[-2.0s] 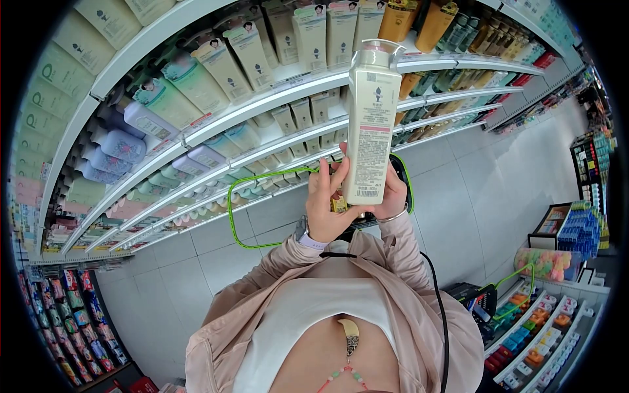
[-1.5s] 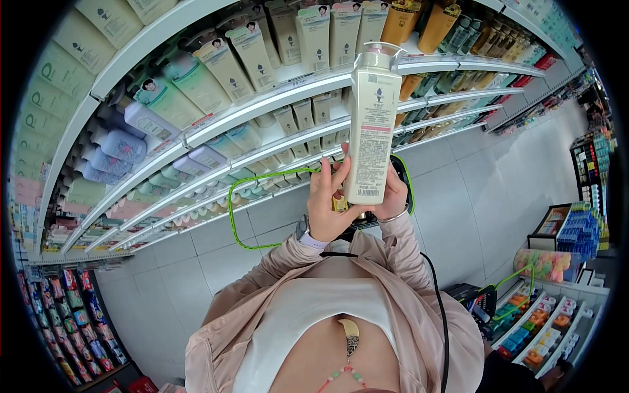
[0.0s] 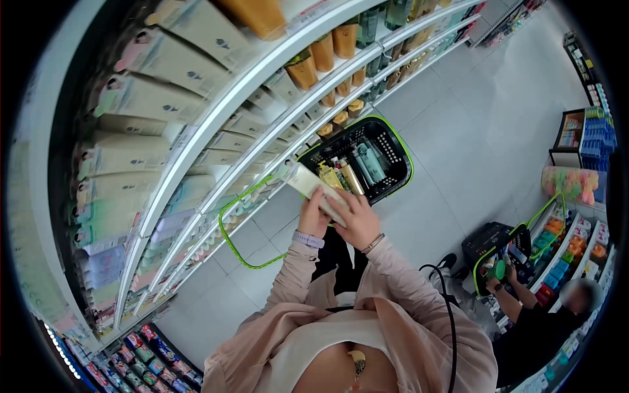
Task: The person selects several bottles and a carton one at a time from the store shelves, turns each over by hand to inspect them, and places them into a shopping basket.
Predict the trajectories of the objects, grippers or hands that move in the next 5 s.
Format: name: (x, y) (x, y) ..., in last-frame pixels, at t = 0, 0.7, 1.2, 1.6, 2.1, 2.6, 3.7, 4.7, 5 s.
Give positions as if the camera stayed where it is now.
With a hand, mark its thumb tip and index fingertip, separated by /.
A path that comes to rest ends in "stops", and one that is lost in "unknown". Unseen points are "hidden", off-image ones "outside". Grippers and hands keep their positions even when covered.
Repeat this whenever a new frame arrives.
cream rectangular pump bottle: (316, 191) (334, 195) (343, 188) (350, 181) stops
black shopping basket with green handle: (356, 164) (356, 164) (356, 164) (356, 164) (321, 185) (296, 241) (227, 315) (197, 316) (190, 320)
left hand: (318, 189)/(326, 185) (345, 187)/(341, 186) (345, 191)/(346, 185) (291, 215)/(291, 215) (275, 275)/(269, 270) (288, 303)/(284, 298) (224, 324)/(229, 321) (203, 327)/(203, 323) (203, 334)/(203, 329)
right hand: (341, 224)/(332, 197) (345, 204)/(351, 189) (346, 196)/(351, 187) (336, 210)/(336, 204) (311, 237)/(311, 235) (260, 299)/(266, 292) (220, 320)/(223, 316) (193, 322)/(194, 319) (188, 323)/(191, 320)

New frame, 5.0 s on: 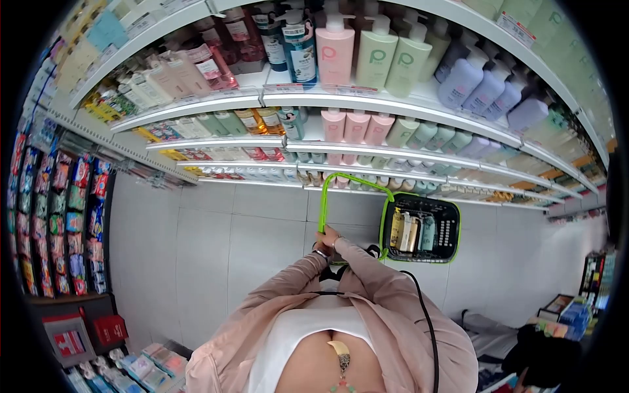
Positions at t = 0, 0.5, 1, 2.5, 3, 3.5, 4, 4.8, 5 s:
black shopping basket with green handle: (421, 229) (410, 227) stops
light green pump bottle: (375, 58) (375, 58) (375, 58) (378, 63) (413, 149) (411, 183) (407, 184) (406, 183) (400, 167)
left hand: (326, 262)/(324, 255) (297, 254)/(296, 249) (289, 248)/(288, 245) (356, 113)/(360, 106) (371, 146)/(414, 150) (381, 187)/(417, 190) (379, 190)/(417, 192) (381, 193)/(408, 191) (398, 198)/(391, 172)
right hand: (316, 232)/(321, 231) (348, 244)/(348, 245) (365, 256)/(365, 259) (385, 51)/(389, 34) (448, 90)/(450, 63) (447, 166)/(420, 156) (446, 171)/(416, 168) (443, 168)/(417, 163) (436, 175)/(422, 156)

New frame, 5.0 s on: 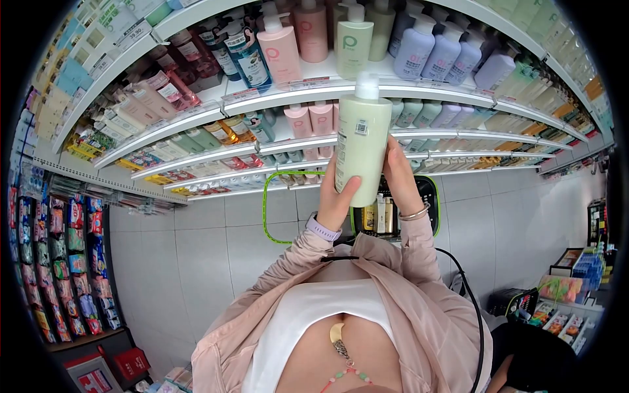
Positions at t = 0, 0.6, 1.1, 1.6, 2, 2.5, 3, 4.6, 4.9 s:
light green pump bottle: (361, 147) (375, 152) (379, 154) (380, 155) (385, 158) (395, 169) (390, 213) (400, 215) (400, 215)
left hand: (357, 177)/(349, 154) (380, 209)/(350, 161) (383, 209)/(356, 163) (385, 212)/(359, 164) (391, 215)/(363, 166) (404, 212)/(386, 168) (390, 224)/(383, 212) (358, 252)/(360, 244) (368, 196)/(373, 193)

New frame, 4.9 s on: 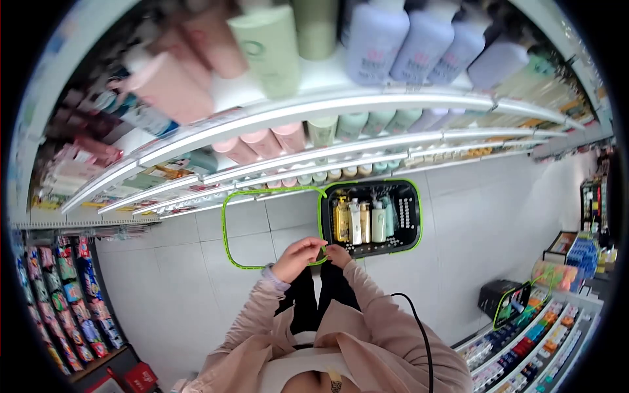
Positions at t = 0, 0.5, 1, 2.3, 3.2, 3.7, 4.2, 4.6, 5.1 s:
pink pump bottle: (289, 137) (289, 137) (285, 136) (266, 226) (303, 247) (286, 248) (293, 251) (296, 257) (284, 241)
right hand: (325, 250)/(324, 250) (288, 161)/(294, 142) (279, 139)/(285, 123) (249, 222)/(241, 179) (319, 228)/(315, 192) (302, 245)/(282, 229) (311, 240)/(284, 238) (317, 246)/(291, 242) (305, 269)/(292, 238)

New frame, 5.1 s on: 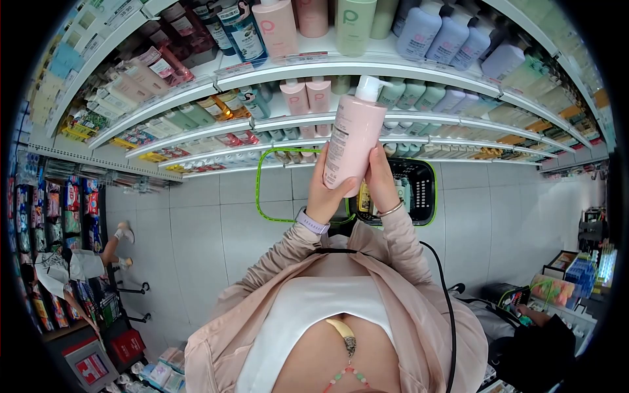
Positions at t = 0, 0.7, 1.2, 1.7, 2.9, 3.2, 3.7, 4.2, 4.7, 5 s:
black shopping basket with green handle: (395, 192) (395, 192) (395, 192) (395, 192) (395, 192) (395, 192) (390, 190) (389, 188) (381, 189) (374, 195)
pink pump bottle: (353, 141) (368, 143) (373, 148) (388, 158) (366, 200) stops
left hand: (354, 179)/(332, 148) (377, 201)/(344, 152) (381, 201)/(352, 155) (398, 203)/(379, 156) (374, 225)/(373, 215) (360, 224)/(361, 219) (327, 227)/(324, 215) (314, 232)/(314, 230) (308, 248)/(307, 244) (303, 251)/(304, 247)
right hand: (377, 147)/(363, 134) (394, 135)/(355, 129) (403, 141)/(366, 135) (421, 153)/(390, 145) (373, 198)/(383, 196) (366, 199)/(377, 198) (373, 204)/(372, 203) (314, 210)/(315, 207) (264, 222)/(268, 228) (265, 226)/(266, 232)

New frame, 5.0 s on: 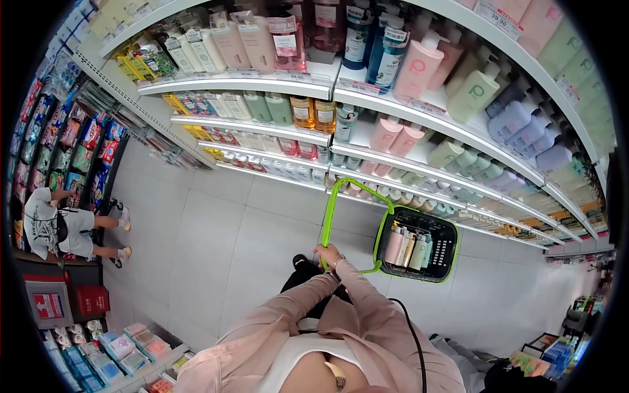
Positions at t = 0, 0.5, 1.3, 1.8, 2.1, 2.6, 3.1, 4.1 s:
black shopping basket with green handle: (417, 245) (388, 243) (323, 235) (284, 220) (271, 214) (263, 206) (261, 204) (269, 209)
left hand: (342, 281)/(341, 276) (296, 272)/(298, 269) (226, 247)/(227, 246) (192, 228)/(194, 228) (177, 217)/(177, 217) (165, 203)/(166, 200) (161, 205)/(163, 198) (164, 206)/(168, 207)
right hand: (316, 247)/(314, 252) (281, 247)/(284, 249) (200, 223)/(205, 231) (173, 202)/(177, 207) (175, 196)/(177, 199) (200, 190)/(202, 192) (202, 154)/(204, 154) (191, 102)/(201, 90)

